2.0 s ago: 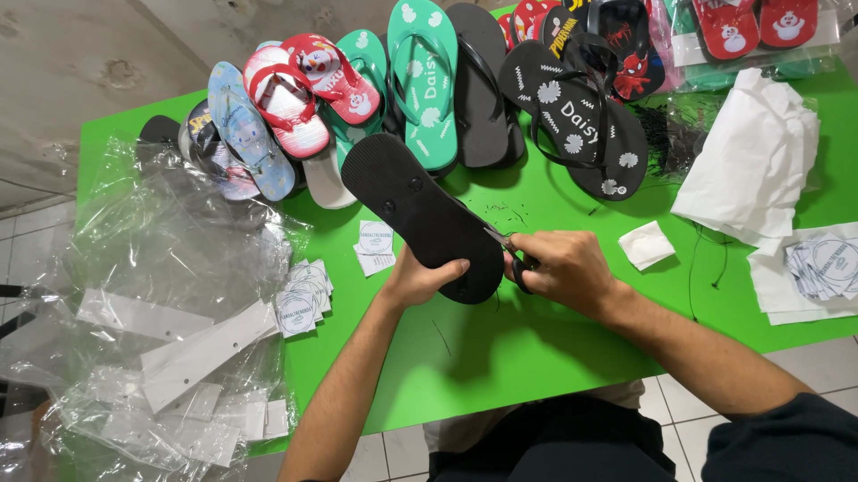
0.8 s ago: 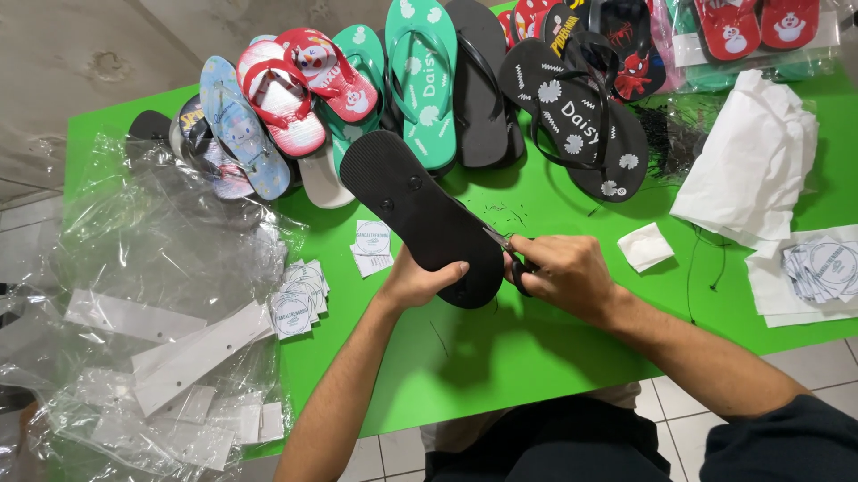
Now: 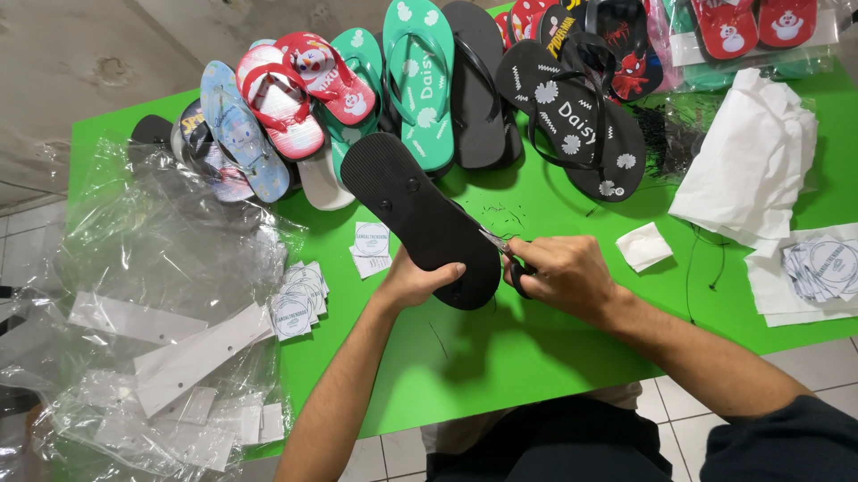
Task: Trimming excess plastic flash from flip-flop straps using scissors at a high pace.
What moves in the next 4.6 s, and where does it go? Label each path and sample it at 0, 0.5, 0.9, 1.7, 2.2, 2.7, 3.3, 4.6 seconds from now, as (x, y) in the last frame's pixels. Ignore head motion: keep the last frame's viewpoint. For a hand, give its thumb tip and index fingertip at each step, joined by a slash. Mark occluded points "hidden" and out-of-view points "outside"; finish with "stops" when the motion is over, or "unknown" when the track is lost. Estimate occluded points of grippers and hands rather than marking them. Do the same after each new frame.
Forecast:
left hand: (463, 270)/(450, 225) (476, 245)/(466, 214) (479, 252)/(469, 220) (480, 254)/(471, 220) (481, 256)/(469, 217) (484, 261)/(475, 222) (481, 261)/(474, 230) (484, 261)/(479, 233)
right hand: (508, 264)/(510, 253) (508, 261)/(508, 247) (512, 265)/(505, 249) (511, 263)/(505, 249) (521, 267)/(506, 246) (525, 266)/(506, 246) (521, 268)/(506, 249) (517, 270)/(504, 249)

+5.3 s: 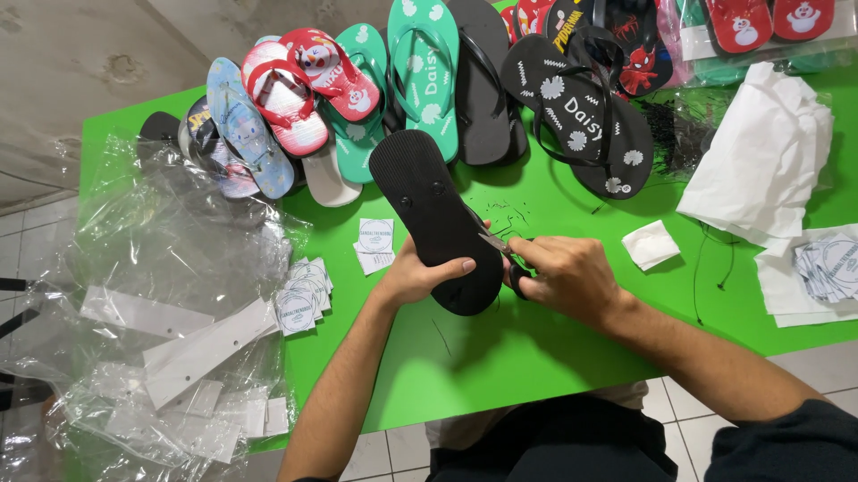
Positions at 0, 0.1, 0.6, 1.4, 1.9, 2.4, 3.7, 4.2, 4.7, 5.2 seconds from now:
right hand: (515, 265)/(508, 247) (514, 266)/(509, 248) (507, 265)/(506, 255) (506, 258)/(504, 242) (516, 249)/(529, 241) (520, 252)/(531, 243) (519, 251)/(528, 249) (517, 252)/(524, 243) stops

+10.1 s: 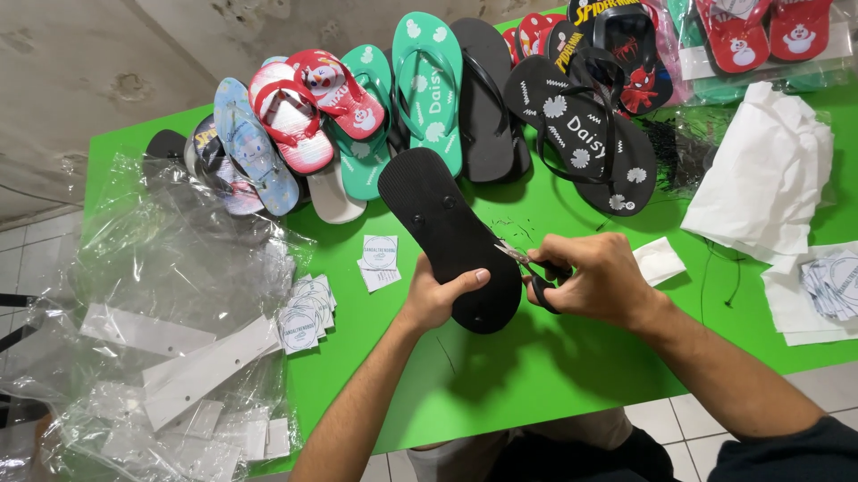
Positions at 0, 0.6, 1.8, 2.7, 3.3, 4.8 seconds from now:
left hand: (488, 273)/(484, 257) (493, 273)/(486, 262) (491, 276)/(487, 260) (493, 277)/(488, 265) (489, 276)/(485, 264) (495, 282)/(491, 273)
right hand: (523, 280)/(542, 264) (511, 291)/(537, 266) (508, 297)/(536, 267) (508, 292)/(534, 263) stops

